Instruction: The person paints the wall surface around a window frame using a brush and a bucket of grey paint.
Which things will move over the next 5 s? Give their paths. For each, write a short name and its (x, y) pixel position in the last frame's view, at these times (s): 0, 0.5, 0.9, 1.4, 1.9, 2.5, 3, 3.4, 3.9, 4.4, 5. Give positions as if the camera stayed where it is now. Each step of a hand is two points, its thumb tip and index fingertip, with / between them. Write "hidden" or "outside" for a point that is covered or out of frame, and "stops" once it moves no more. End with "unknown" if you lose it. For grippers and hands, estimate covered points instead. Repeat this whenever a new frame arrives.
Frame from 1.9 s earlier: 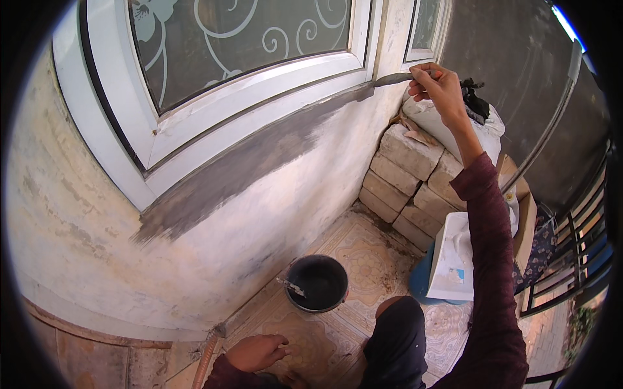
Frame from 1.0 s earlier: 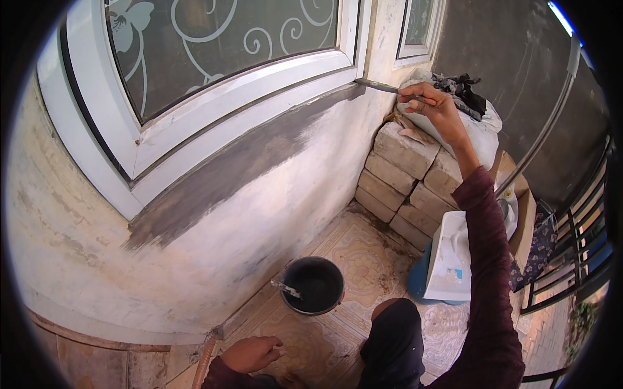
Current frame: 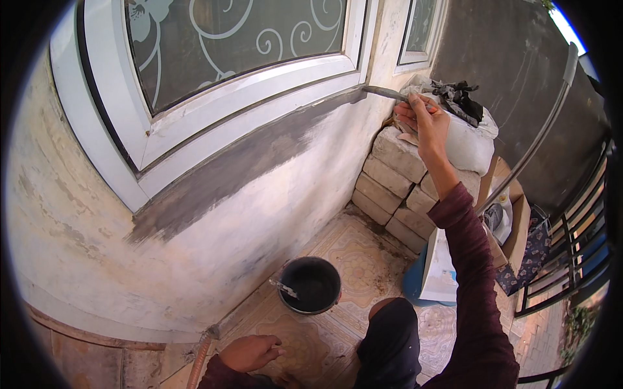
grey paintbrush with orange handle tip: (397, 95) (396, 86) (394, 79) (380, 76) (379, 76) (353, 85) (373, 84) (335, 100) (351, 106) (324, 151) (367, 135)
right hand: (412, 95)/(408, 96) (415, 80)/(408, 85) (405, 68)/(402, 75) (388, 59)/(389, 70) (387, 61)/(387, 72) (356, 65)/(360, 81) (382, 68)/(382, 78) (339, 84)/(341, 94) (365, 95)/(361, 98) (333, 171)/(332, 152) (369, 146)/(367, 135)

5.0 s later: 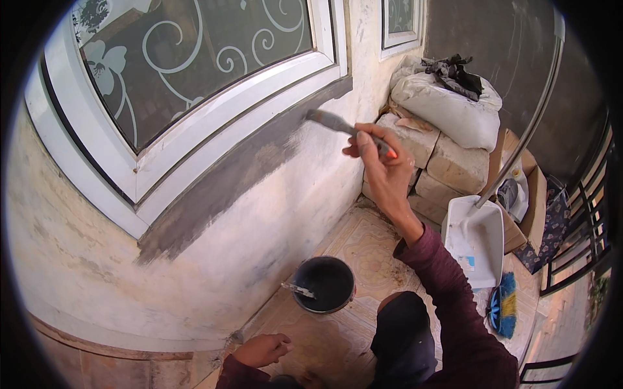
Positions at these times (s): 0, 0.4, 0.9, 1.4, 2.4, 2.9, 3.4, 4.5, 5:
grey paintbrush with orange handle tip: (350, 130) (323, 144) (352, 133) (385, 66) (373, 64) (366, 68) (357, 76) (355, 76) (354, 72)
left hand: (291, 349)/(287, 343) (291, 347)/(288, 343) (294, 349)/(289, 342) (297, 350)/(300, 340) stops
right hand: (354, 142)/(351, 131) (337, 155)/(333, 139) (368, 131)/(363, 123) (400, 54)/(397, 62) (383, 45)/(384, 53) (375, 52)/(375, 62) (368, 58)/(368, 68) (362, 56)/(365, 66) (358, 53)/(363, 64)

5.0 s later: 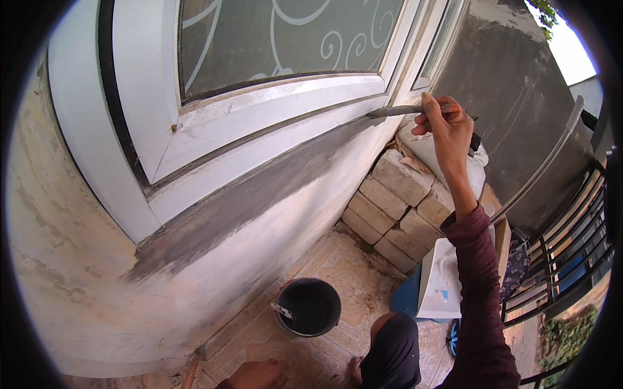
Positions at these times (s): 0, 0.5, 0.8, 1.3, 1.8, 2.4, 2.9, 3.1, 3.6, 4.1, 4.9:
grey paintbrush with orange handle tip: (412, 110) (407, 104) (405, 120) (375, 169) (415, 139) (409, 154) (394, 161) (377, 176) (403, 161) (399, 156) (410, 156)
left hand: (288, 379)/(286, 367) (285, 378)/(284, 366) (279, 377)/(279, 365) (273, 372)/(266, 364) (260, 367)/(257, 362) stops
right hand: (425, 96)/(420, 105) (419, 87)/(417, 100) (433, 112)/(422, 116) (389, 180)/(383, 166) (418, 147)/(411, 139) (408, 164)/(403, 155) (402, 170)/(393, 162) (378, 190)/(377, 176) (403, 169)/(398, 161) (402, 166)/(397, 156) (410, 167)/(405, 155)

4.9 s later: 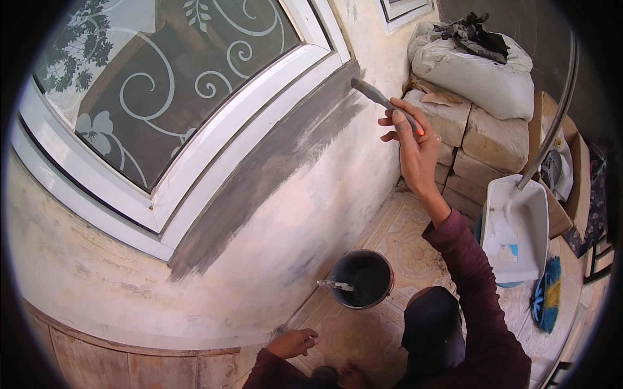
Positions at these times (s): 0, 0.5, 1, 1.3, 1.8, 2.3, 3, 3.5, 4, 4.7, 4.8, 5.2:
grey paintbrush with orange handle tip: (387, 104) (344, 146) (301, 194) (361, 137) (395, 112) (358, 141) (380, 110) (351, 141) (348, 168) (352, 147) (383, 106) (341, 141)
right hand: (391, 117)/(384, 105) (356, 156)/(347, 143) (322, 202)/(311, 186) (368, 159)/(363, 141) (402, 121)/(394, 111) (366, 149)/(357, 138) (391, 115)/(380, 108) (363, 152)/(355, 138) (364, 166)/(355, 153) (371, 147)/(363, 135) (399, 111)/(389, 104) (358, 146)/(351, 131)

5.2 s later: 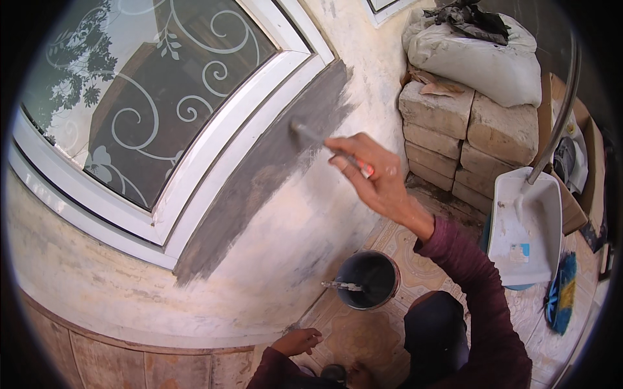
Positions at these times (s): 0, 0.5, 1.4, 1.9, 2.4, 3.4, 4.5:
grey paintbrush with orange handle tip: (329, 146) (379, 83) (297, 225) (279, 245) (333, 175) (375, 268) (383, 265)
paint-stained stirring stick: (343, 286) (343, 286) (343, 286) (343, 286) (343, 286) (343, 286) (357, 287)
left hand: (321, 339)/(320, 338) (321, 339)/(320, 337) (325, 348)/(322, 344) (344, 380)/(340, 369) outside/(326, 377) (336, 339)/(337, 333) (357, 276)/(349, 276)
right hand: (347, 149)/(340, 134) (387, 92)/(381, 83) (318, 223)/(306, 211) (296, 256)/(278, 246) (339, 194)/(329, 178) (376, 267)/(376, 266) (387, 267)/(386, 261)

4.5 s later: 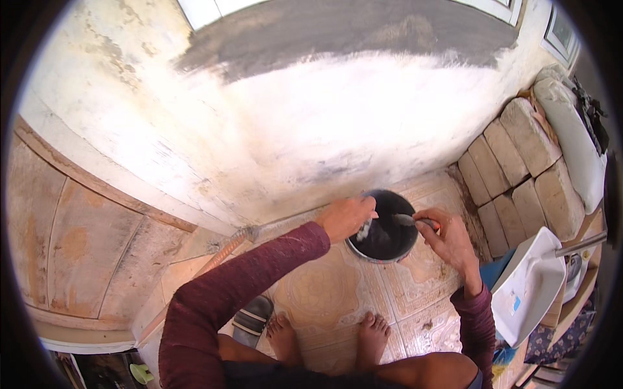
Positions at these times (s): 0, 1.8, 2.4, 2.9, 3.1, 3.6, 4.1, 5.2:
grey paintbrush with orange handle tip: (415, 222) (417, 217) (422, 218) (418, 219) (420, 217) (420, 216) (421, 216) (378, 230)
paint-stained stirring stick: (365, 228) hidden (370, 225) (361, 227) (382, 219) (380, 219) (377, 222) (357, 215)
left hand: (374, 216)/(364, 210) (374, 203)/(363, 201) (379, 205)/(365, 207) (379, 209)/(367, 206) (384, 205)/(373, 206) (384, 200)/(374, 206) (380, 199)/(371, 204) (363, 189)/(358, 185)
right hand: (420, 227)/(419, 220) (423, 219)/(421, 212) (427, 221)/(425, 213) (424, 223)/(422, 216) (424, 221)/(423, 214) (424, 221)/(424, 213) (426, 219)/(425, 212) (383, 230)/(379, 227)

